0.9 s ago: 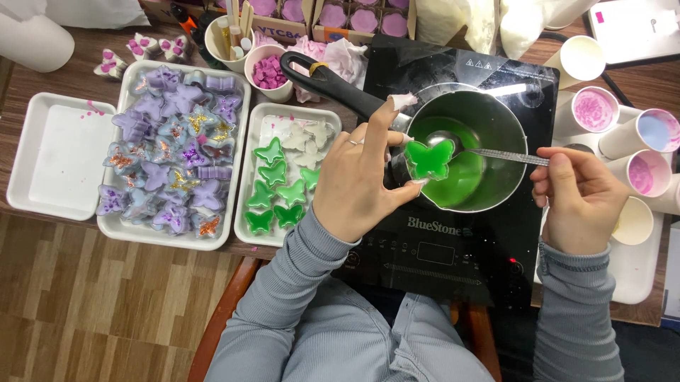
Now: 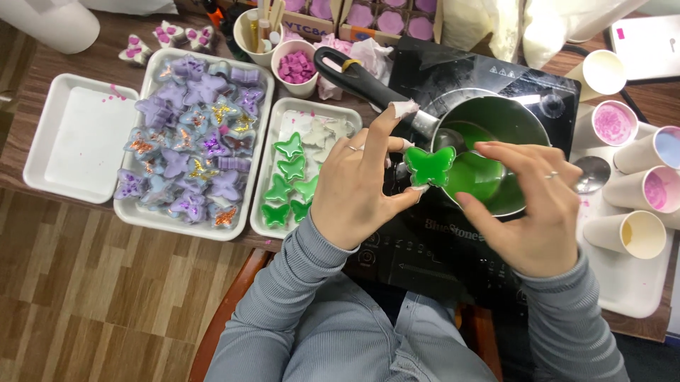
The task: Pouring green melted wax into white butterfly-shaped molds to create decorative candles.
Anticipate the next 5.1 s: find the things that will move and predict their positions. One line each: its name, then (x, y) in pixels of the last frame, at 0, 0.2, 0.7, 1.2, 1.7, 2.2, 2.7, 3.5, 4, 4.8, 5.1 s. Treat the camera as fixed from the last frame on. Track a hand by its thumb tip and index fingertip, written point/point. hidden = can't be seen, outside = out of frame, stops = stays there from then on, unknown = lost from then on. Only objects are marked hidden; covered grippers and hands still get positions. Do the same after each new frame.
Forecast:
green-filled butterfly mold: (429, 167) (402, 163) (334, 156) (288, 150) (263, 135) (264, 116) (272, 108) (274, 105) (275, 110) stops
left hand: (417, 192)/(395, 105) (390, 190)/(361, 100) (326, 181)/(280, 106) (282, 174)/(238, 106) (257, 158)/(216, 95) (256, 138)/(224, 79) (255, 130)/(234, 77) (253, 125)/(239, 78) (256, 128)/(242, 81) (247, 126)/(229, 80) (242, 127)/(227, 86)
right hand: (466, 193)/(488, 148) (416, 190)/(431, 135) (339, 177)/(337, 130) (287, 165)/(283, 120) (261, 150)/(255, 108) (260, 130)/(257, 98) (269, 122)/(269, 96) (277, 120)/(278, 95) (278, 124)/(279, 99) (288, 136)/(283, 93) (287, 135)/(286, 100)

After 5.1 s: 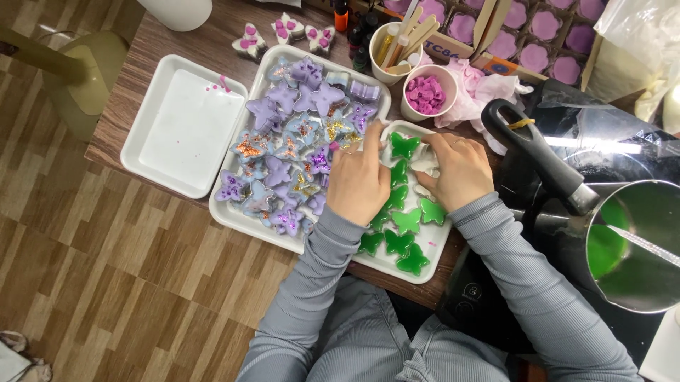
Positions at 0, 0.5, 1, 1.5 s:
white butterfly mold: (425, 161) (439, 170) (509, 238) (582, 303)
left hand: (377, 165)/(377, 122) (409, 201)/(410, 149) (475, 259)/(481, 212) (558, 320)/(571, 276)
right hand: (416, 176)/(426, 140) (428, 182)/(446, 149) (487, 243)/(522, 211) (637, 307)/(678, 290)

